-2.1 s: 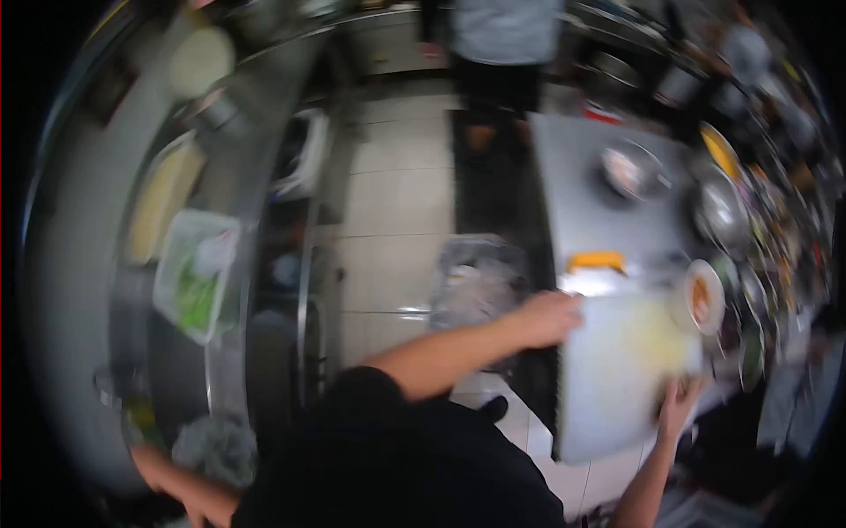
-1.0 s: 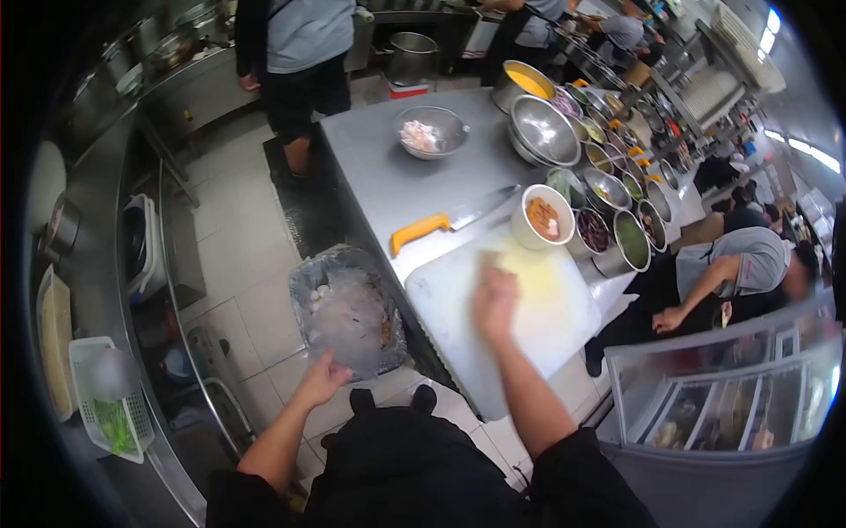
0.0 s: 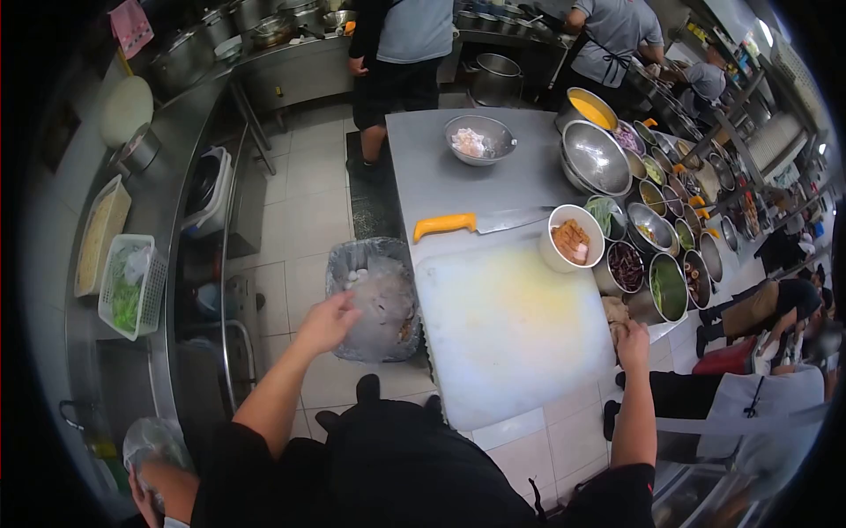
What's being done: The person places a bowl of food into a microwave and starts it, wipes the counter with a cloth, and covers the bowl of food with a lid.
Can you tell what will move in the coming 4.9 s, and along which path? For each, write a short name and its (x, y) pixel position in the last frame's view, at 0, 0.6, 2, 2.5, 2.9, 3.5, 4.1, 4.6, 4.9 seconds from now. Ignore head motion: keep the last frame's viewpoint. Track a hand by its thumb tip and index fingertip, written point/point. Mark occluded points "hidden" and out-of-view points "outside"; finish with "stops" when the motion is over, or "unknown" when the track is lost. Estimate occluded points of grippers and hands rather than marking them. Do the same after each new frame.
brown cloth: (615, 313) hidden hidden (637, 324) (637, 324) hidden hidden hidden hidden
white paper bowl of sliced pork: (572, 239) (572, 244) (666, 362) (714, 314) (740, 319) (744, 309) (735, 304) (738, 298) (736, 306)
empty steel mixing bowl: hidden hidden hidden hidden hidden (740, 184) (675, 150) (686, 121) (703, 153)
glass refrigerator door: (740, 475) (740, 475) (740, 475) (684, 516) (725, 497) hidden hidden hidden hidden
left hand: (356, 315)/(350, 296) (235, 279)/(214, 278) (668, 364)/(663, 346) (719, 304)/(713, 292) (741, 306)/(735, 306) (733, 213)/(728, 206) (662, 138)/(656, 138) (667, 112)/(664, 99) (682, 142)/(675, 127)
right hand: (619, 327)/(627, 318) (573, 277)/(588, 263) (677, 409)/(696, 387) (609, 441)/(611, 447) (719, 363)/(707, 363) (747, 320)/(739, 314) (739, 314)/(732, 313) (742, 308)/(735, 303) (740, 314)/(733, 309)

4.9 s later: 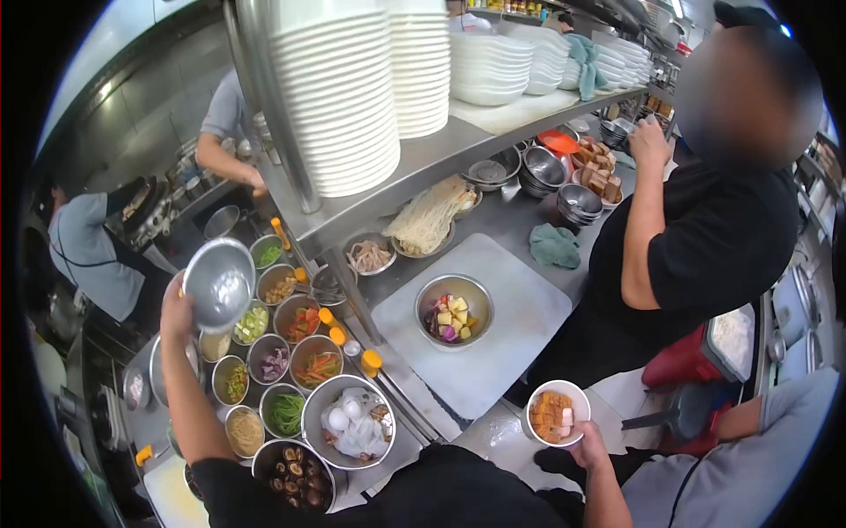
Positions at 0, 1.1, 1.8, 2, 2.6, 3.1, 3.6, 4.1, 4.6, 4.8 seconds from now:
white paper bowl of sliced pork: (558, 413) (538, 414) (531, 413) (487, 398) (477, 387) stops
empty steel mixing bowl: (218, 284) (355, 450) (386, 402) (373, 407) (290, 411) (306, 468) (300, 462) (328, 463) (275, 488) (247, 464)
left hand: (192, 298)/(191, 275) (311, 453)/(304, 423) (341, 412)/(340, 381) (330, 418)/(326, 387) (265, 441)/(251, 416) (308, 519)/(283, 500) (304, 510)/(279, 490) (326, 513)/(295, 492) (285, 527)/(258, 512) (251, 504)/(227, 484)
right hand: (574, 424)/(564, 410) (557, 414)/(549, 409) (552, 407)/(539, 400) (508, 385)/(502, 380) (487, 228)/(490, 227) (461, 176)/(463, 172) (480, 182)/(483, 180) (486, 185)/(486, 186) (477, 257)/(474, 253) (394, 382)/(376, 377)

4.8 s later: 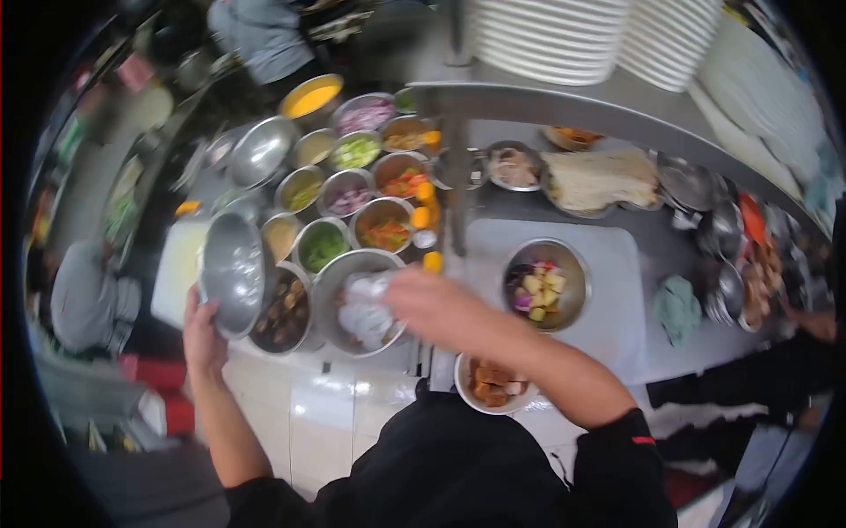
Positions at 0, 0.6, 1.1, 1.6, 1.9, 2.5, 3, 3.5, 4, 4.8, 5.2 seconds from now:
white paper bowl of sliced pork: (494, 381) (513, 377) (644, 424) (670, 440) (680, 442) (692, 458) outside hidden hidden hidden hidden
empty steel mixing bowl: (235, 275) (399, 319) (704, 259) (727, 232) (727, 232) (727, 232) (727, 232) hidden hidden hidden hidden
tan clay bowl of stew: (572, 136) (572, 136) (572, 136) hidden hidden hidden (721, 320) (727, 463) (732, 485) hidden hidden
left hand: (214, 307)/(211, 278) (353, 313)/(373, 270) (707, 258)/(703, 235) (619, 121)/(607, 97) (567, 97)/(557, 81) (563, 121)/(554, 106) (727, 331)/(720, 315) (738, 458)/(740, 456) (746, 479)/(746, 479) unknown
right hand: (417, 312)/(405, 293) (549, 385)/(552, 384) (661, 432)/(657, 437) (681, 446)/(677, 451) (686, 455)/(684, 454) (697, 472)/(692, 474) outside unknown

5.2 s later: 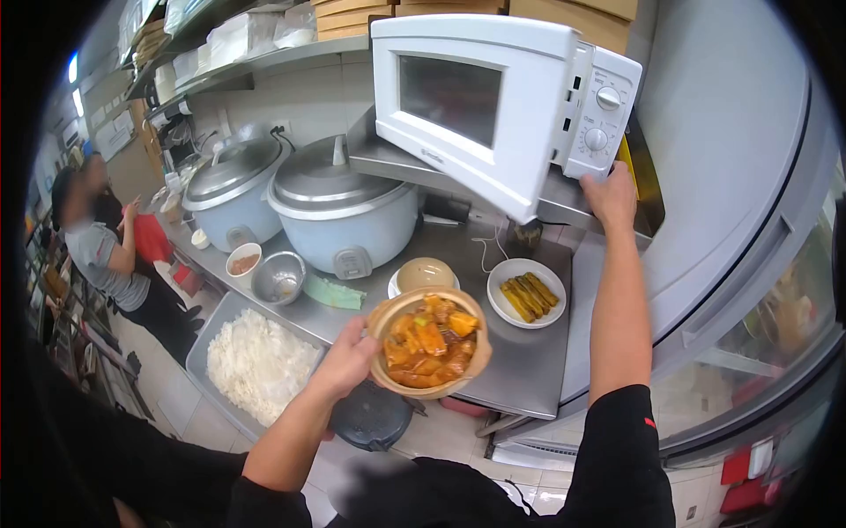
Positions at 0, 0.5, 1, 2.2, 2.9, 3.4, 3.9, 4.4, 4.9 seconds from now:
tan clay bowl of stew: (428, 343) (516, 236) (491, 86) (539, 103) hidden hidden hidden hidden hidden
white microwave door: (463, 108) (310, 123) (310, 123) (322, 121) (484, 105) stops
left hand: (375, 340)/(379, 324) (450, 225)/(450, 220) (452, 73)/(453, 86) (351, 153)/(278, 107) (465, 240)/(435, 169) (366, 389)/(354, 363) (363, 431)/(351, 415) (355, 424)/(348, 409) (333, 437)/(326, 423)
right hand: (588, 176)/(611, 169) (591, 173)/(607, 170) (595, 172)/(612, 169) (596, 164)/(616, 159) (560, 151)/(630, 122) (523, 269)/(532, 269) (518, 317)/(529, 294) (519, 318)/(525, 295) (527, 296)/(537, 297)

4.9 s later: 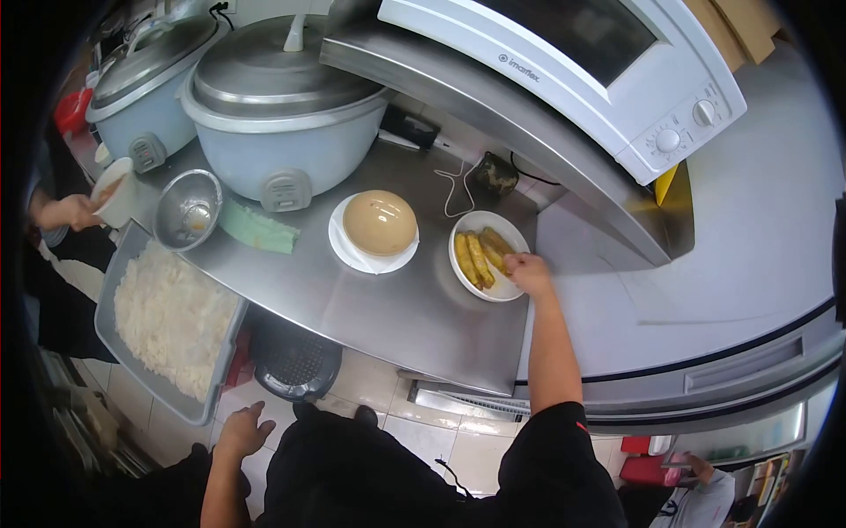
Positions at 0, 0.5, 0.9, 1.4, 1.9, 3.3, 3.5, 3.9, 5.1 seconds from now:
small steel bowl with food residue: (188, 210) (188, 210) (188, 210) (188, 210) (188, 210) (193, 212) (171, 193) (172, 182) (172, 182)
left hand: (273, 427)/(260, 405) (273, 433)/(258, 413) (281, 444)/(265, 426) (289, 446)/(273, 429) (287, 444)/(272, 427) (166, 232)/(162, 227) (154, 215)/(152, 219) (166, 325)/(171, 323) unknown
right hand: (499, 261)/(505, 261) (508, 269)/(514, 247) (501, 274)/(512, 255) (507, 263)/(521, 242) (517, 260)/(521, 247) (270, 343)/(280, 299) stops

